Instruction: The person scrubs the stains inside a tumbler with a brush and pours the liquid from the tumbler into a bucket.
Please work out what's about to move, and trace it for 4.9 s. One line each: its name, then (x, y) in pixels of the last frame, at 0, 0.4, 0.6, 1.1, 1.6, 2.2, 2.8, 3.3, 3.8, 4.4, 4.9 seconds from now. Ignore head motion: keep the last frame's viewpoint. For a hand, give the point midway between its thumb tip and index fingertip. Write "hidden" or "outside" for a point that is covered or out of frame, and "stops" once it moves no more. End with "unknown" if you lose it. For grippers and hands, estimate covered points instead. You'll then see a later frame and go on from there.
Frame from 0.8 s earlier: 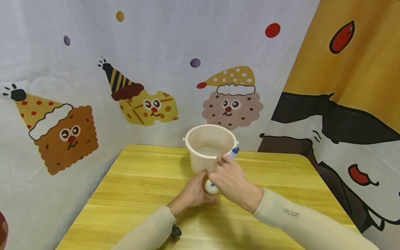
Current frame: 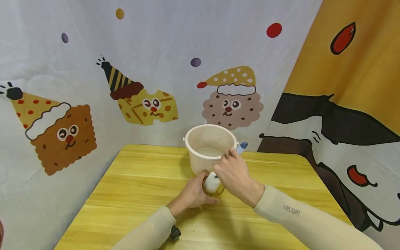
cup brush with white sponge head and blue handle: (225, 168) (228, 169) (228, 169) (225, 170) (224, 169) (226, 169) (229, 170) (231, 173) (232, 174) (230, 173) (228, 175)
right hand: (224, 170) (226, 171) (226, 174) (222, 177) (221, 174) (225, 171) (229, 176) (228, 180) (229, 179) (230, 177) (227, 179)

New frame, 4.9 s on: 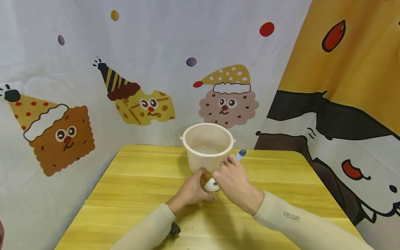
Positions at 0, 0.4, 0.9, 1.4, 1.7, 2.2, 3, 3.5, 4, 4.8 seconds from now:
right hand: (223, 176) (225, 177) (222, 171) (223, 170) (225, 170) (226, 174) (227, 175) (224, 166) (223, 165) (223, 171)

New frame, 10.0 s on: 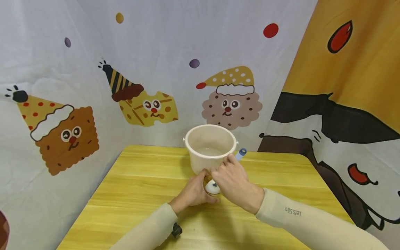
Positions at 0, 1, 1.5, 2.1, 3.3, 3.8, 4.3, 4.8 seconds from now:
right hand: (223, 178) (222, 173) (218, 173) (215, 174) (222, 174) (224, 176) stops

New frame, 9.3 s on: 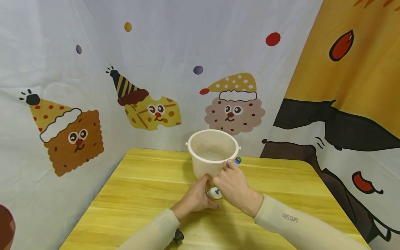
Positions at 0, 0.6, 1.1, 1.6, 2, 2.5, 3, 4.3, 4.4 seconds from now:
right hand: (223, 182) (224, 182) (227, 179) (226, 178) (224, 178) (223, 175) (229, 177) (232, 177) (233, 179)

